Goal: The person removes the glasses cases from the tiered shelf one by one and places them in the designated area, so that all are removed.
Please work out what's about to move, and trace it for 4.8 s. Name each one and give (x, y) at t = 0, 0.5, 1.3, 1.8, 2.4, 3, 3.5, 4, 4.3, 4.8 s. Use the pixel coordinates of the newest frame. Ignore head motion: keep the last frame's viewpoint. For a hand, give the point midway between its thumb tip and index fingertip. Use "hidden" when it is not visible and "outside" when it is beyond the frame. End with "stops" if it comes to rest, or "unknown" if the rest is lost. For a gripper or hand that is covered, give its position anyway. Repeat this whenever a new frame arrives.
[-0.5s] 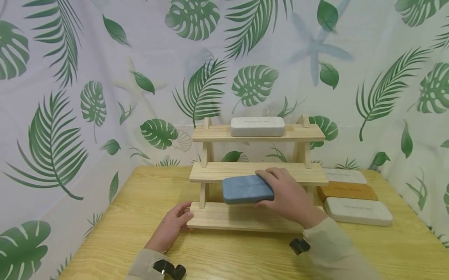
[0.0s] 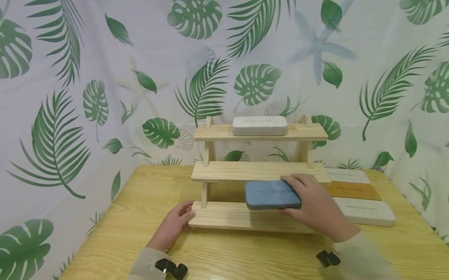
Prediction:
blue glasses case: (274, 194) (304, 200) (360, 218) (358, 226) (356, 227) (335, 226) stops
right hand: (282, 191) (314, 198) (365, 213) (364, 222) (360, 218) (346, 194) (325, 172) (302, 158) (290, 152) (279, 139)

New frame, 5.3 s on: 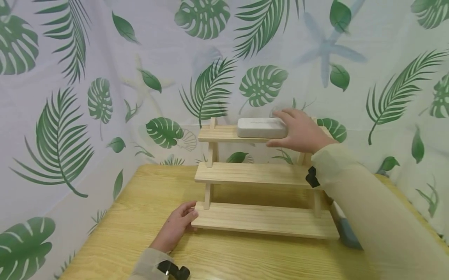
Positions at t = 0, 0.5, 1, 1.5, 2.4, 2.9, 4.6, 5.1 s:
white glasses case: (265, 128) (264, 127) (263, 127) (263, 130) (267, 136) (272, 140) hidden hidden
right hand: (273, 130) (271, 128) (270, 130) (270, 134) (275, 139) (279, 142) unknown

